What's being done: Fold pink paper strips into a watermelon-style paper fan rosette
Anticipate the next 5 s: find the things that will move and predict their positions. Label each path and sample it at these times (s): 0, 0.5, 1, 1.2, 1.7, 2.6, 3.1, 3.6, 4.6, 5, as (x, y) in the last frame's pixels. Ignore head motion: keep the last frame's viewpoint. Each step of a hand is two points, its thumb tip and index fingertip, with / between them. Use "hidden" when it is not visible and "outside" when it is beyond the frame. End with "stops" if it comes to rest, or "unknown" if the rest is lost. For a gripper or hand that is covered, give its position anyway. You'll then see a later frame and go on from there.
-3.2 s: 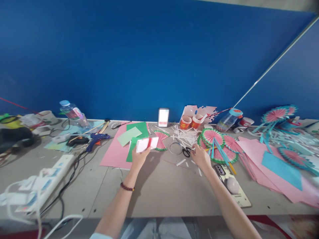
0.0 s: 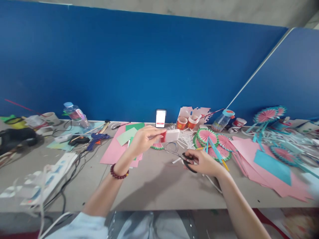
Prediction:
white card wound with red thread: (166, 136) (169, 135) (168, 139) (168, 139) (169, 140) (169, 144) stops
black-handled scissors: (183, 158) (181, 155) stops
left hand: (161, 136)/(167, 131) (163, 138)/(169, 133) (163, 140)/(169, 135) (163, 140)/(169, 135) (163, 141)/(171, 136) (163, 142)/(171, 139) stops
right hand: (187, 164)/(188, 163) (185, 160)/(186, 159) (181, 157)/(185, 158) (181, 157)/(186, 157) (180, 159)/(187, 158) (182, 159)/(184, 157) stops

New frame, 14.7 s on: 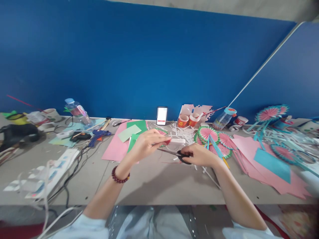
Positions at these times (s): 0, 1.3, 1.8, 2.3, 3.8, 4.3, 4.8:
white card wound with red thread: (171, 141) (172, 140) (172, 140) (172, 140) (169, 140) (156, 131) (133, 138)
black-handled scissors: (178, 155) (180, 154) (179, 154) (180, 154) (179, 154) (182, 156) (186, 152)
left hand: (164, 142)/(172, 138) (164, 142)/(173, 137) (165, 143)/(173, 138) (164, 143)/(172, 138) (162, 141)/(170, 134) (151, 130)/(151, 125) (131, 137)/(132, 136)

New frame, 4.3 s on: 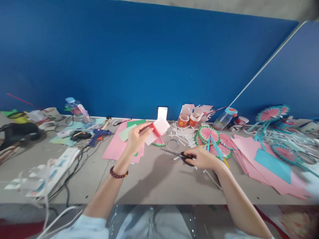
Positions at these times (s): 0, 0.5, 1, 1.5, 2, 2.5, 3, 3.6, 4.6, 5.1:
white card wound with red thread: (157, 131) (133, 138) stops
black-handled scissors: (182, 156) (186, 152) (179, 151) (182, 143) (181, 141) (181, 140) (181, 140) (181, 140) hidden hidden
pink and green pleated paper fan piece: (159, 140) (159, 140) (159, 140) (159, 140) (159, 140) (159, 140) (159, 140) (160, 133) (159, 121) (162, 119)
short piece of red thread: hidden hidden (160, 145) (155, 146) (156, 144) (160, 142) (163, 144) (172, 145) (162, 130) (163, 127)
left hand: (151, 130)/(151, 125) (131, 137)/(132, 135) (162, 146)/(162, 145) (155, 145)/(154, 147) (155, 144)/(154, 145) (159, 142)/(159, 143) (156, 137)/(157, 137) (159, 136)/(156, 133) unknown
right hand: (187, 160)/(187, 163) (188, 155)/(191, 159) (180, 153)/(179, 157) (182, 145)/(182, 149) (182, 143)/(183, 143) (163, 146)/(162, 144) (167, 139)/(168, 141) (176, 138)/(177, 141) (162, 130)/(162, 132) (164, 127)/(166, 131)

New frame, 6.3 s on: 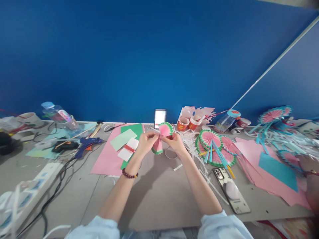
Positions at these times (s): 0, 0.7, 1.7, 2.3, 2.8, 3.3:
pink and green pleated paper fan piece: (161, 137) (161, 136) (164, 134) (164, 134) (161, 132) (164, 155)
short piece of red thread: (160, 136) (159, 134) (163, 134) (162, 134) (160, 133) (164, 147)
left hand: (159, 134)/(161, 138) (157, 134)/(157, 135) (165, 137)/(164, 133) (161, 134)/(161, 134) (159, 133)/(159, 133) (161, 151)/(160, 154)
right hand: (160, 137)/(165, 140) (160, 135)/(162, 137) (164, 133)/(166, 136) (163, 135)/(166, 137) (163, 134)/(163, 136) (167, 141)/(168, 142)

